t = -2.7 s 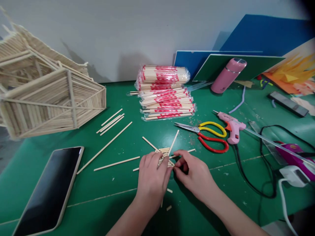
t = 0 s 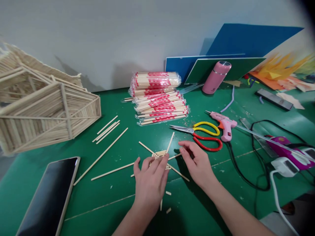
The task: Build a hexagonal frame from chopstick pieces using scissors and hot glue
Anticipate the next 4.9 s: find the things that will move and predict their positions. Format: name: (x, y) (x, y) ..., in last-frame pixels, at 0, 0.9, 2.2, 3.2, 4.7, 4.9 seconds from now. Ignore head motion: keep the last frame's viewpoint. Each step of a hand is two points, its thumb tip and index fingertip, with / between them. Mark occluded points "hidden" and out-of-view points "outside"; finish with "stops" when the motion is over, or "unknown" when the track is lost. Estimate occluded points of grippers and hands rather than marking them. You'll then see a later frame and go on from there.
left hand: (165, 168)/(169, 156) (164, 168)/(168, 154) (167, 176)/(167, 158) (170, 180)/(169, 166) stops
right hand: (182, 150)/(178, 145) (168, 146)/(171, 155) (175, 170)/(167, 157) stops

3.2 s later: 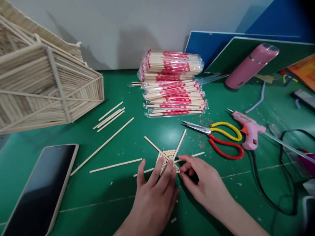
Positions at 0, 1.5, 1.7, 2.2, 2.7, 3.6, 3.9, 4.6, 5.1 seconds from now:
tiny chopstick offcut: (177, 201) (177, 201) (177, 201) (177, 201) (177, 201) (163, 196) (158, 194) (150, 186) (151, 169)
left hand: (179, 187)/(180, 170) (178, 186)/(180, 171) (178, 186)/(181, 171) (178, 186)/(180, 171) (165, 186)/(168, 169) (180, 210)/(180, 210) (159, 206)/(160, 206) (149, 193)/(151, 193) (148, 156)/(149, 157)
right hand: (185, 174)/(178, 159) (185, 174)/(179, 157) (186, 175)/(179, 158) (186, 174)/(178, 159) (187, 177)/(182, 155) (215, 199)/(205, 188) (210, 199)/(203, 185) (200, 184)/(196, 172) (196, 182)/(193, 170)

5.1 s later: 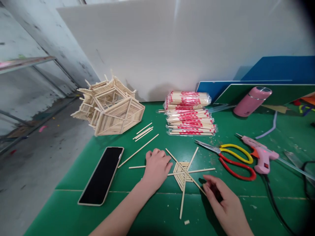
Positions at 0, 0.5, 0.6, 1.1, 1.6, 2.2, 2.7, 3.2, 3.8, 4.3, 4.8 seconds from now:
medium-length chopstick piece: (144, 167) (146, 164) (147, 163) (172, 164) (178, 176) (179, 182) (181, 181) stops
tiny chopstick offcut: (170, 172) (171, 163) stops
left hand: (169, 160)/(169, 162) (147, 168)/(150, 167) (147, 168)/(148, 164) (173, 166)/(175, 166) (182, 177)/(183, 177) (181, 184)/(183, 181) (181, 181)/(183, 178) (182, 180)/(184, 178) stops
right hand: (206, 188)/(203, 179) (208, 184)/(204, 178) (217, 180)/(213, 172) (234, 153)/(230, 148) (215, 163)/(212, 156) (204, 185)/(199, 175) (203, 184)/(198, 174) (202, 184)/(198, 174) (200, 184)/(197, 174) stops

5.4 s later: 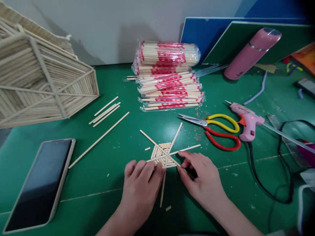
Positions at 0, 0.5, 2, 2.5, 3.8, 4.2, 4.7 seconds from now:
scissors with red and yellow handles: (206, 125) (206, 125) (206, 125) (206, 125) (207, 123) (202, 160) (187, 177)
medium-length chopstick piece: (159, 167) (160, 167) (161, 166) (161, 166) (147, 164) (143, 161) (143, 161)
left hand: (161, 170)/(163, 167) (162, 169)/(163, 169) (162, 169)/(164, 170) (163, 168)/(164, 170) (148, 166)/(149, 172) (143, 163)/(145, 170) (141, 165)/(143, 169)
right hand: (182, 167)/(178, 155) (182, 167)/(179, 156) (182, 167)/(179, 155) (182, 167)/(179, 156) (223, 124)/(220, 124) (215, 174)/(200, 154) (190, 210)/(189, 172)

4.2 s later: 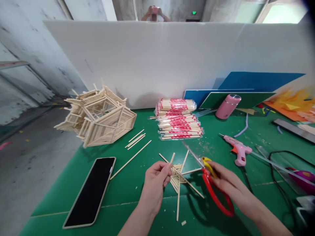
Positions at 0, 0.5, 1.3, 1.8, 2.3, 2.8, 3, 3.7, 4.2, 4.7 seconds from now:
scissors with red and yellow handles: (204, 168) (197, 185) (194, 183) (194, 183) (196, 188) (194, 187) (196, 188) stops
medium-length chopstick piece: (170, 165) (170, 166) (172, 170) (172, 171) (174, 173) (174, 172) (177, 173) stops
left hand: (171, 164)/(171, 171) (169, 167)/(169, 172) (174, 170)/(172, 174) (174, 172)/(173, 176) (175, 173)/(176, 179) (174, 175)/(176, 181) (176, 175)/(180, 178) (176, 179)/(180, 181) stops
right hand: (212, 177)/(203, 166) (202, 212)/(198, 182) (197, 211)/(197, 187) (198, 212)/(197, 186) (199, 205)/(196, 191) (196, 207)/(193, 189) (196, 211)/(195, 189) (197, 201)/(198, 191) (193, 201)/(195, 191) (194, 205)/(195, 188)

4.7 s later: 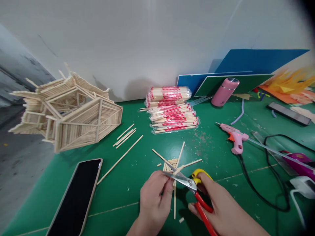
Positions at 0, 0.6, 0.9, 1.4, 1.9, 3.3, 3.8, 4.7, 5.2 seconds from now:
medium-length chopstick piece: (172, 175) (174, 177) (175, 178) (175, 178) (176, 179) (175, 177) (174, 178) (177, 181) (177, 179)
left hand: (170, 180)/(176, 184) (172, 181)/(178, 185) (172, 181)/(179, 185) (172, 181)/(178, 186) (174, 183)/(179, 186) (177, 180)/(178, 182) (172, 183)/(180, 185) (179, 182)/(183, 190) (179, 181)/(182, 188)
right hand: (192, 205)/(192, 186) (195, 205)/(197, 193) (195, 207)/(197, 192) (195, 205)/(198, 193) (195, 207)/(198, 197) (198, 204)/(198, 192) (195, 207)/(198, 191) (196, 210)/(200, 192) (199, 206)/(199, 194)

